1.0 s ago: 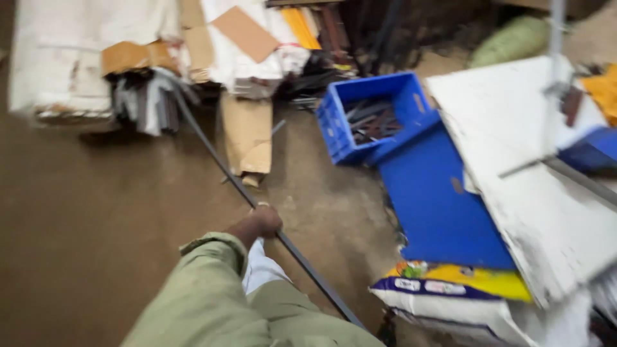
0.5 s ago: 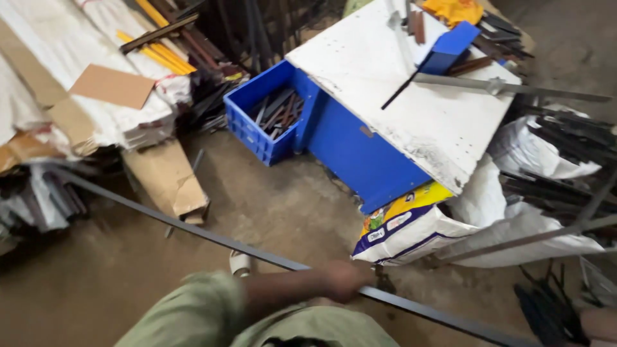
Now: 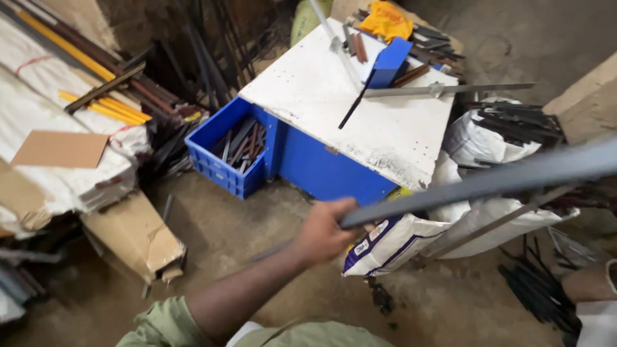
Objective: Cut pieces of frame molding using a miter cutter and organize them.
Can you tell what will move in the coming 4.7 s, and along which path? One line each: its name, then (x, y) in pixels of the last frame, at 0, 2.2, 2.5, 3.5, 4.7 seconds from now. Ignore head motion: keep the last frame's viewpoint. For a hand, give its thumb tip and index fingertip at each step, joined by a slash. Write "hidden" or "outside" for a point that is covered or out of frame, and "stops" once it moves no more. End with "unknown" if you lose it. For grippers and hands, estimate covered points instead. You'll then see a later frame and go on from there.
long brown frame molding: (386, 209) (324, 119) (327, 115) (272, 112) (320, 120)
left hand: (371, 232)/(357, 227) (253, 156)/(251, 143) (299, 121)/(309, 114) (309, 116)/(315, 112) (316, 113)/(321, 108)
right hand: (475, 186)/(458, 159) (386, 112)/(403, 102) (390, 110)/(407, 101) (382, 134)/(392, 129) (414, 118)/(411, 115)

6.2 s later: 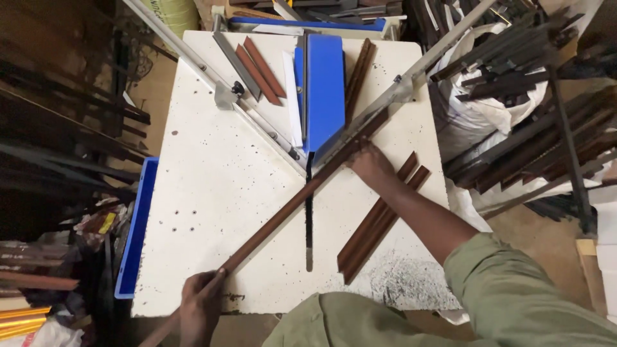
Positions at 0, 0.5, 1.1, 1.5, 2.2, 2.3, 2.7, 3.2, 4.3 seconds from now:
long brown frame molding: (265, 231) (247, 245) (233, 256) (191, 306) (259, 251) (262, 240) (256, 239) (230, 254) (234, 291)
short brown molding piece: hidden hidden hidden (356, 178) (372, 225) stops
left hand: (221, 281)/(217, 276) (228, 269)/(231, 256) (231, 267)/(234, 257) (231, 278)/(233, 266) (231, 289)/(233, 273) (222, 293)/(221, 279) (226, 276)/(224, 268) (227, 267)/(226, 259) (297, 241)/(297, 233)
right hand: (351, 166)/(353, 160) (357, 158)/(362, 143) (352, 192)/(353, 167) (334, 190)/(343, 176) (349, 177)/(354, 166) (352, 167)/(359, 154) (361, 158)/(364, 150) (352, 155)/(356, 152) (309, 234)/(321, 205)

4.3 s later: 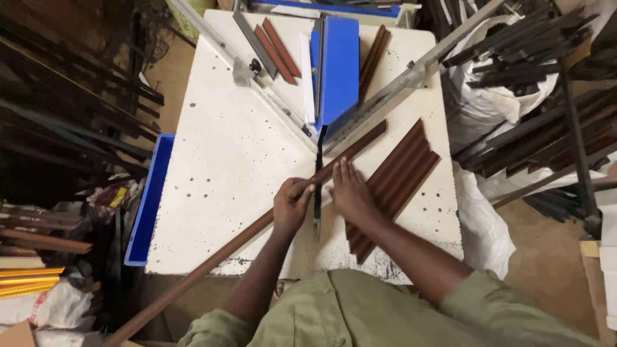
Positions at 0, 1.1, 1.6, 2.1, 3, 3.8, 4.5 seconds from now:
long brown frame molding: (253, 231) (239, 201) (198, 244) (237, 236) (261, 194) (199, 240) (306, 174)
short brown molding piece: hidden hidden (372, 104) (387, 158) (386, 152) stops
short brown molding piece: hidden hidden hidden hidden hidden (375, 135) (381, 152)
left hand: (314, 187)/(314, 181) (246, 207)/(247, 197) (246, 216)/(247, 204) (296, 197)/(295, 193) (249, 206)/(249, 197) (254, 209)/(254, 201) (290, 204)/(292, 194)
right hand: (325, 186)/(338, 160) (353, 130)/(377, 114) (359, 124)/(368, 120) (347, 182)/(359, 159) (353, 130)/(377, 101) (357, 167)/(366, 143) (363, 136)/(376, 113)

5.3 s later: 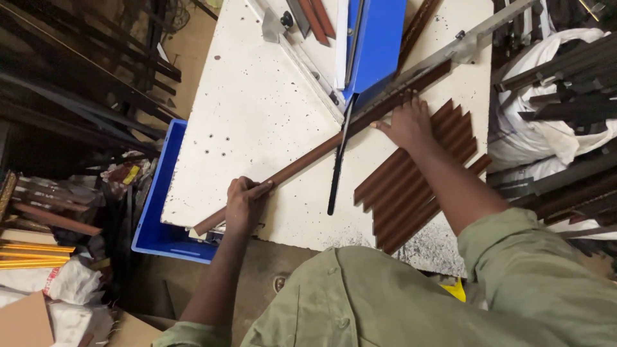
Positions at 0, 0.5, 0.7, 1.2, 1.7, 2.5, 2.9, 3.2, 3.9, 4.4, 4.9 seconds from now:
long brown frame molding: (323, 149) (282, 191) (326, 172) (378, 121) (388, 110) (390, 128) (335, 136) (332, 118) (318, 104) (315, 80) (273, 124)
left hand: (272, 191)/(271, 181) (283, 200)/(285, 191) (323, 178)/(321, 174) (277, 194)/(279, 187) (230, 187)/(228, 180) (234, 194)/(232, 187) (312, 166)/(310, 151) (335, 136)/(318, 119) (326, 113)/(321, 95) (335, 110)/(318, 74) (303, 148)/(297, 125)
right hand: (372, 121)/(402, 99) (375, 165)/(387, 143) (347, 181)/(363, 155) (380, 127)/(397, 103) (373, 127)/(406, 100) (443, 102)/(432, 97) (396, 163)/(389, 147) (394, 187)/(394, 163) (444, 219)/(443, 208) (461, 208)/(456, 193) (454, 125)/(449, 117)

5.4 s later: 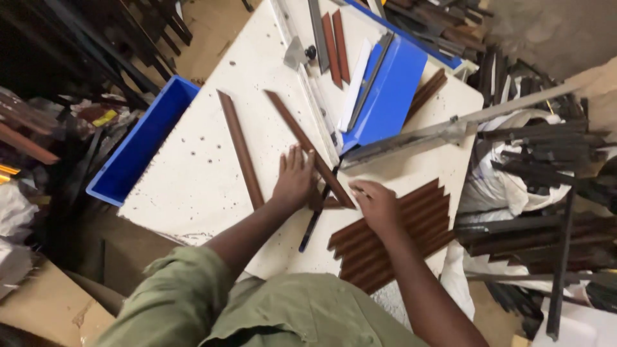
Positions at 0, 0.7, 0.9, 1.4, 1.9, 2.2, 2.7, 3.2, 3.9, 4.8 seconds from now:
short brown molding piece: (389, 224) (389, 224) (389, 224) (389, 224) (389, 224) (389, 224) (389, 224) (389, 224) (392, 214) (315, 130)
short brown molding piece: (385, 214) (385, 214) (385, 214) (381, 197) (308, 152) (313, 135) (319, 121) (329, 108) (267, 138) (218, 159)
short brown molding piece: (309, 149) (323, 98) (320, 95) (266, 128) (230, 158) stops
left hand: (320, 173)/(310, 148) (324, 132)/(320, 91) (325, 130)/(320, 88) (285, 175)/(286, 145) (320, 170)/(307, 142) (318, 140)/(313, 120) (323, 144)/(317, 98) (333, 118)/(327, 88) (279, 160)/(280, 137) (314, 137)/(309, 107)
right hand: (353, 192)/(354, 182) (419, 244)/(420, 235) (426, 242)/(425, 236) (422, 185)/(419, 175) (358, 183)/(360, 170) (427, 256)/(430, 245) (435, 267)/(437, 258) (443, 253)/(445, 245) (434, 202)/(431, 194) (432, 267)/(433, 258)

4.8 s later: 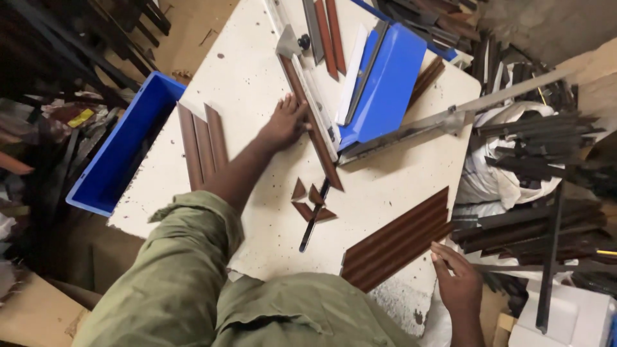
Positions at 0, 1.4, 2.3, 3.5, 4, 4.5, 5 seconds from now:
short brown molding piece: (397, 250) (397, 250) (397, 250) (397, 250) (397, 250) (397, 250) (405, 203)
short brown molding piece: (395, 239) (395, 239) (395, 239) (309, 147) (316, 104) (310, 90) (273, 118)
short brown molding piece: (395, 226) (299, 158) (316, 93) (252, 107) stops
short brown molding piece: (310, 122) (242, 112) stops
left hand: (310, 129)/(304, 99) (300, 169)/(293, 141) (315, 117)/(309, 74) (308, 159)/(299, 132) (310, 136)/(305, 86) (313, 120)/(305, 73) (272, 156)/(270, 128)
right hand: (433, 255)/(434, 245) (340, 183)/(337, 167) (437, 231)/(441, 220) (357, 189)/(357, 176) (417, 245)/(418, 236) (418, 219)/(417, 206) (436, 211)/(440, 204)

